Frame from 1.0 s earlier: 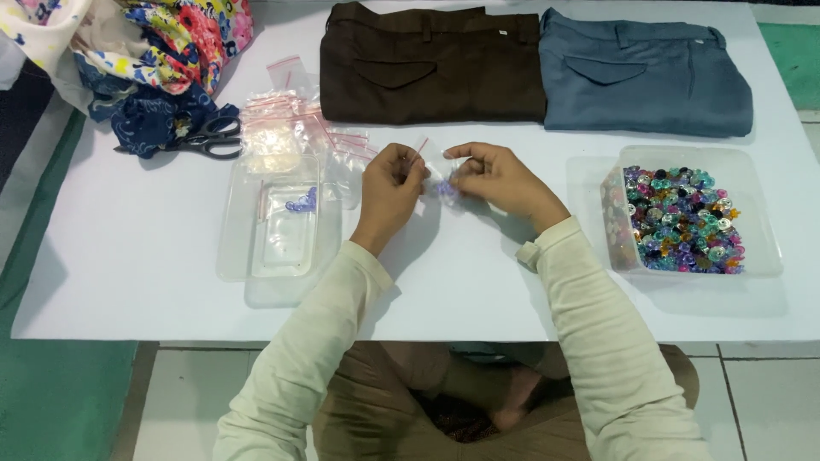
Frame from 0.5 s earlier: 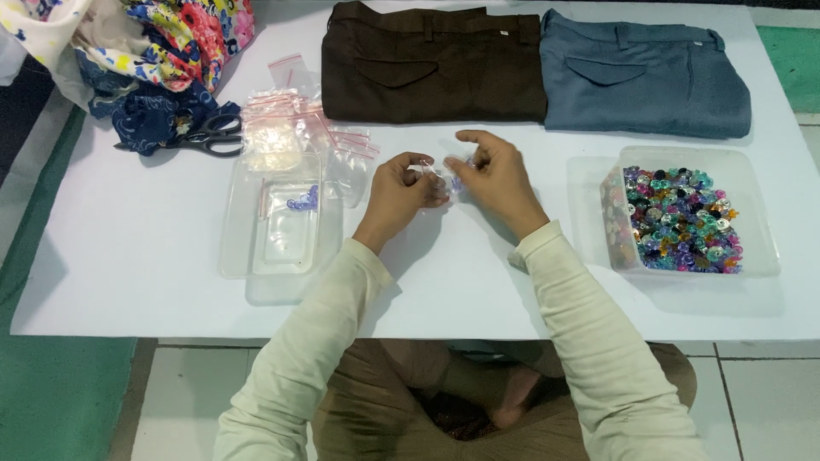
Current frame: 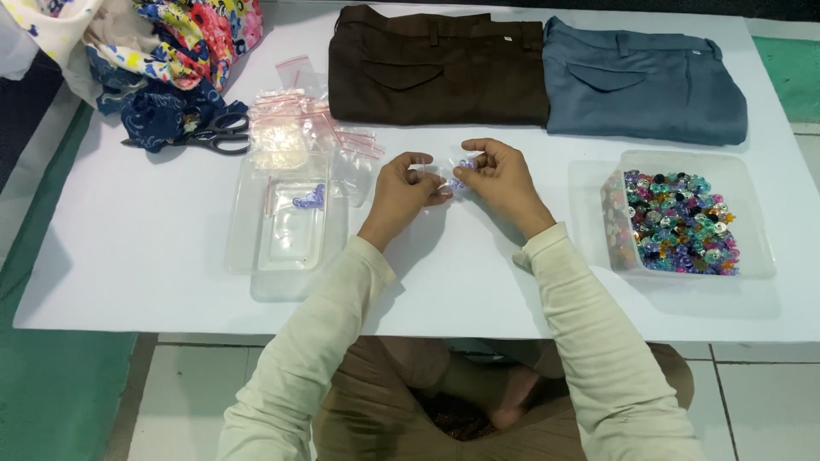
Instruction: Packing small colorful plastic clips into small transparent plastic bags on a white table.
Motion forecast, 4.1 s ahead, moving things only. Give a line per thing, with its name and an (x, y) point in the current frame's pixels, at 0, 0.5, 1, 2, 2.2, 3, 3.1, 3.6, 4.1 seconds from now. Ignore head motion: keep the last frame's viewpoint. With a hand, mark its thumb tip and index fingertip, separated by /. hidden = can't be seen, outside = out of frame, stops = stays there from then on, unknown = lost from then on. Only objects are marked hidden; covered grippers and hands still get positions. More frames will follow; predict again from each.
small clear zip bag of purple clips: (451, 178) (444, 186) (307, 207) (265, 168) (268, 171) (297, 198) stops
left hand: (439, 182)/(434, 164) (430, 183)/(427, 167) (280, 202)/(282, 190) (255, 187)/(258, 155) (254, 183)/(244, 156) (272, 194)/(278, 186) (269, 198)/(275, 195) (282, 213)/(273, 188) (464, 245)/(462, 208)
right hand: (459, 172)/(465, 148) (458, 170)/(463, 167) (320, 193)/(324, 183) (294, 166)/(297, 151) (298, 170)/(311, 172) (320, 205)/(316, 193) (325, 203)/(321, 193) (316, 177)/(313, 162) (475, 232)/(470, 205)

